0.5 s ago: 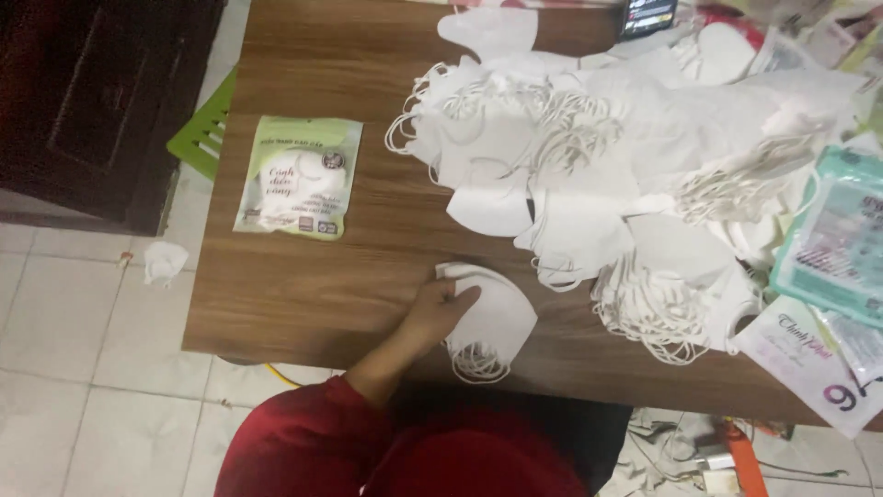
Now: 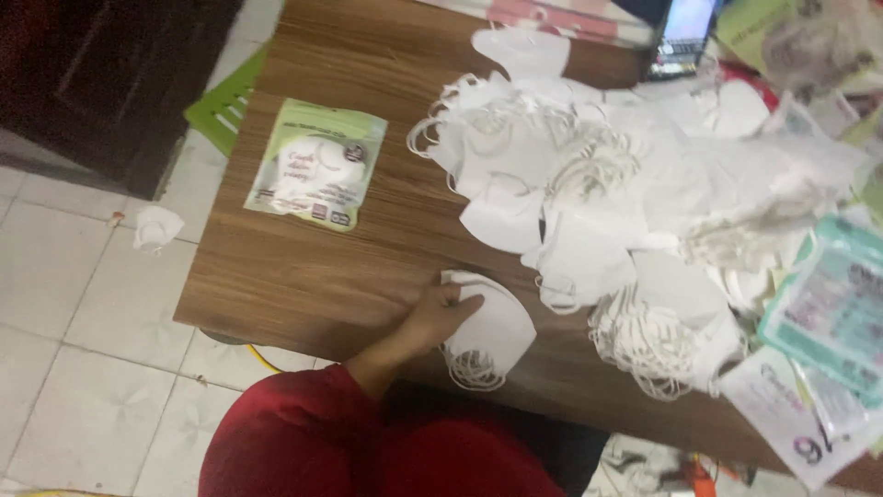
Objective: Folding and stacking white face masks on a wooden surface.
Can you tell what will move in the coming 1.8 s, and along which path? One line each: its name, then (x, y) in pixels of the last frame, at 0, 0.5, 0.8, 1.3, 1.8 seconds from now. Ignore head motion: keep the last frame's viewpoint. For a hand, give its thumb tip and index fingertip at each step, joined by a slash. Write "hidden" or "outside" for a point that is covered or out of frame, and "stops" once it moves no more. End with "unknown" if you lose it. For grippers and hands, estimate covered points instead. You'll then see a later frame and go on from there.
stack of folded white face masks: (488, 329) (518, 317) (447, 293) (407, 293) (458, 310)
small bunch of white face masks: hidden hidden (529, 319) (497, 325) (591, 288)
left hand: (482, 298)/(475, 313) (510, 284)/(506, 299) (416, 264)/(410, 267) (372, 271)/(381, 265) (428, 284)/(433, 283)

